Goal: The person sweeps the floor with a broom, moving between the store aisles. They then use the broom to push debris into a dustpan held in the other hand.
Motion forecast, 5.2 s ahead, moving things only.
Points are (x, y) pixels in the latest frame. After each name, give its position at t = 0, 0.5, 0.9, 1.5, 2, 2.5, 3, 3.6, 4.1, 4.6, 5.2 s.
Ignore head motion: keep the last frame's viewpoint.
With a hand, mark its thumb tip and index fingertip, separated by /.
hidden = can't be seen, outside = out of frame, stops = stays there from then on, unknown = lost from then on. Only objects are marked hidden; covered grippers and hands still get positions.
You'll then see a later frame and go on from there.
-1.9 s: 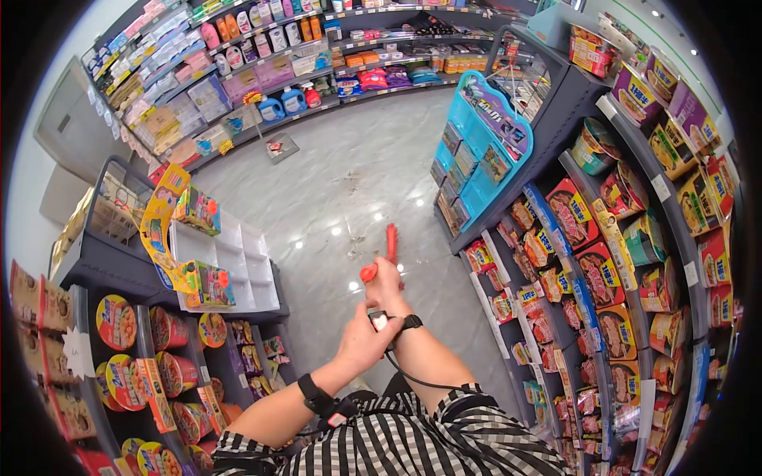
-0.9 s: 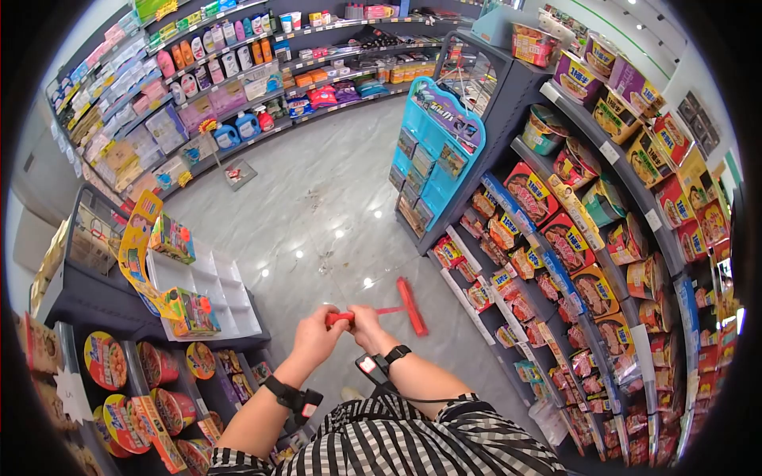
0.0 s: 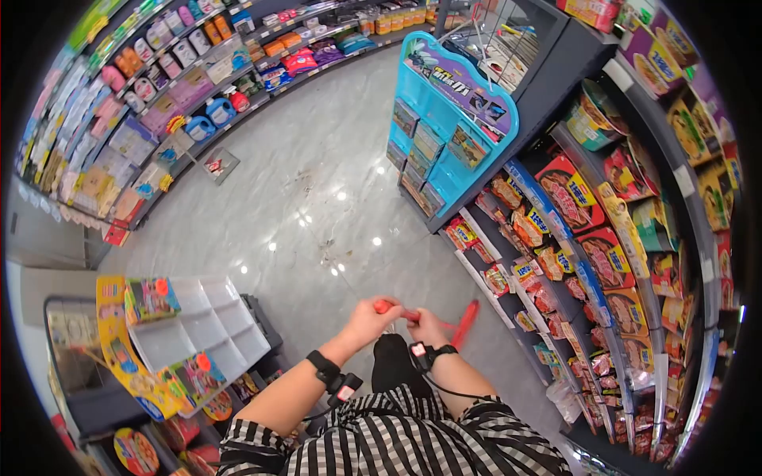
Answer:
red broom: (441, 324) (367, 171) (377, 211) (308, 201) (301, 301) (297, 375) (304, 378) (300, 282) (287, 267) (298, 219) (256, 230)
left hand: (400, 311)/(400, 309) (333, 168)/(333, 169) (319, 208)/(324, 204) (256, 263)/(263, 250) (288, 399)/(288, 389) outside outside (360, 408)/(361, 409) (341, 403)/(342, 406) (341, 394)/(341, 397) (346, 385)/(347, 388)
right hand: (412, 314)/(414, 317) (341, 192)/(348, 194) (350, 227)/(355, 228) (291, 238)/(296, 239) (304, 315)/(307, 320) (304, 377)/(310, 376) (348, 390)/(331, 370) (352, 233)/(349, 233) (318, 200)/(309, 205) (320, 150)/(312, 166) (280, 164)/(274, 177)

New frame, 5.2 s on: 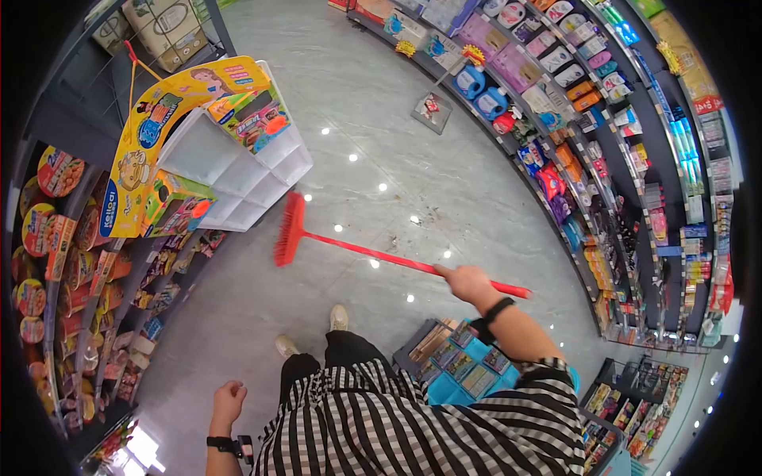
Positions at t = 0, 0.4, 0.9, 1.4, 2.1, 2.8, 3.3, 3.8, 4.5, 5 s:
red broom: (374, 253) (383, 250) (421, 265) (309, 281) (431, 239) (449, 231) (458, 201) (429, 132) (429, 96) (489, 173)
left hand: (244, 390)/(240, 386) (241, 396)/(237, 392) (233, 370)/(230, 368) (200, 348)/(202, 351) (237, 345)/(239, 348) (234, 343)/(236, 348) (297, 193)/(290, 191) (333, 119)/(329, 117) (361, 94)/(351, 95) (446, 57)/(446, 58)
right hand: (453, 278)/(438, 267) (446, 271)/(433, 260) (495, 307)/(488, 293) (374, 299)/(362, 289) (499, 280)/(492, 265) (492, 269)/(487, 261) (512, 264)/(511, 255) (478, 189)/(478, 182) (470, 134)/(464, 128) (542, 227)/(539, 225)

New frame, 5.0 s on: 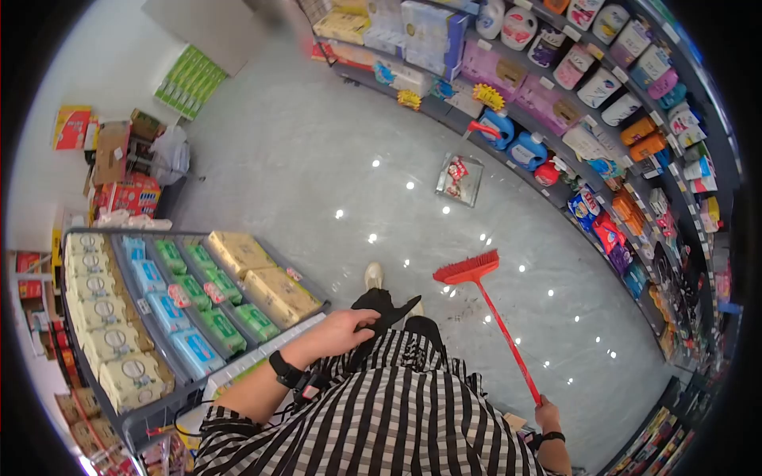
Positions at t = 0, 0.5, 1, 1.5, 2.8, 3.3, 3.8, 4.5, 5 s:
red broom: (501, 326) (483, 325) (472, 334) (472, 348) (466, 373) (460, 366) (464, 359) stops
left hand: (371, 335)/(378, 317) (405, 290)/(400, 296) (431, 338)/(421, 334) (445, 369)/(444, 366) (482, 414)/(466, 414) (429, 403)/(425, 402) (420, 399)/(416, 395) (421, 401)/(414, 400) (422, 409)/(424, 399)
right hand: (539, 404)/(542, 395) (491, 409)/(493, 405) (460, 415)/(461, 412) (453, 418)/(453, 414) (439, 419)/(438, 416) (432, 419)/(432, 414) (437, 423)/(438, 418) stops

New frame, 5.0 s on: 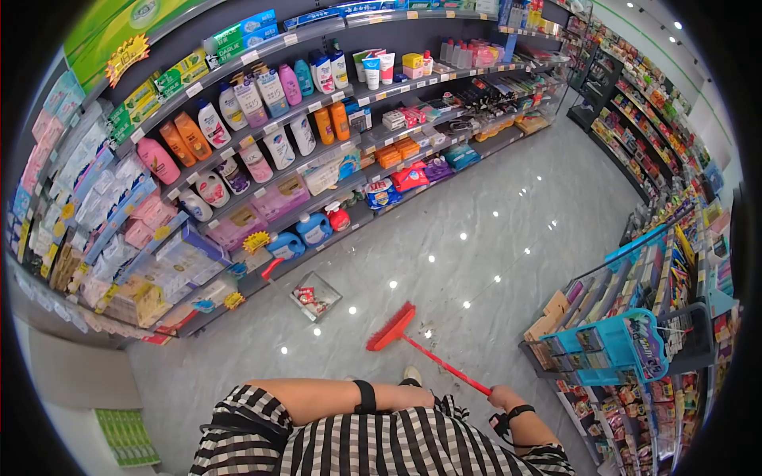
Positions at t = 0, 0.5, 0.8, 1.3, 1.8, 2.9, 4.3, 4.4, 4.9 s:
red broom: (438, 361) (440, 358) (440, 360) (441, 363) (444, 367) (488, 425) (504, 393) (503, 413) (513, 371)
left hand: (421, 425)/(418, 419) (426, 412)/(425, 408) (430, 410)/(431, 403) (421, 421)/(429, 420) (354, 340)/(359, 333) (352, 369)/(356, 359) (491, 390)/(499, 387) (493, 408)/(497, 405) (506, 389)/(507, 387)
right hand: (493, 398)/(490, 396) (495, 394)/(492, 392) (494, 395)/(492, 393) (491, 401)/(490, 399) (489, 426)/(490, 423) (441, 423)/(449, 426) (471, 391)/(471, 393) (470, 410)/(474, 413) (482, 361)/(483, 364)

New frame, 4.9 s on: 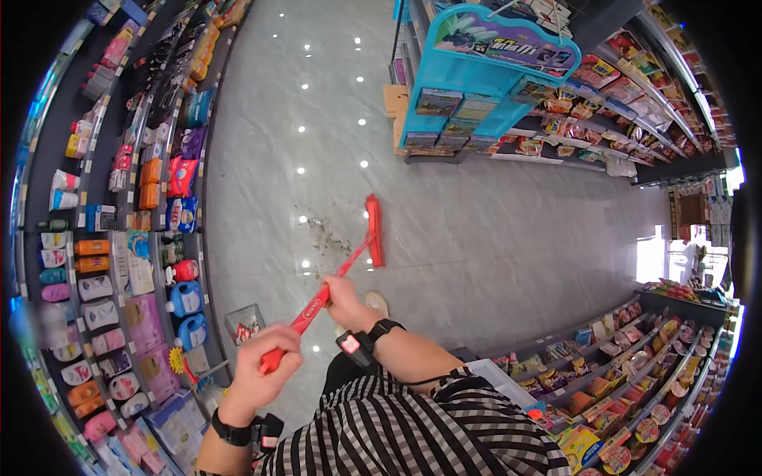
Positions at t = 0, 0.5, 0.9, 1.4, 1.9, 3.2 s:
red broom: (338, 275) (364, 314) (281, 288) (407, 223) (366, 173) (248, 261)
left hand: (301, 358)/(295, 357) (318, 361)/(314, 359) (235, 364)/(228, 361) (351, 247)/(352, 246) (304, 200)/(306, 199) (253, 354)/(249, 346)
right hand: (322, 280)/(325, 282) (358, 309)/(361, 310) (282, 286)/(287, 288) (404, 230)/(405, 231) (351, 207)/(353, 208) (268, 277)/(272, 275)

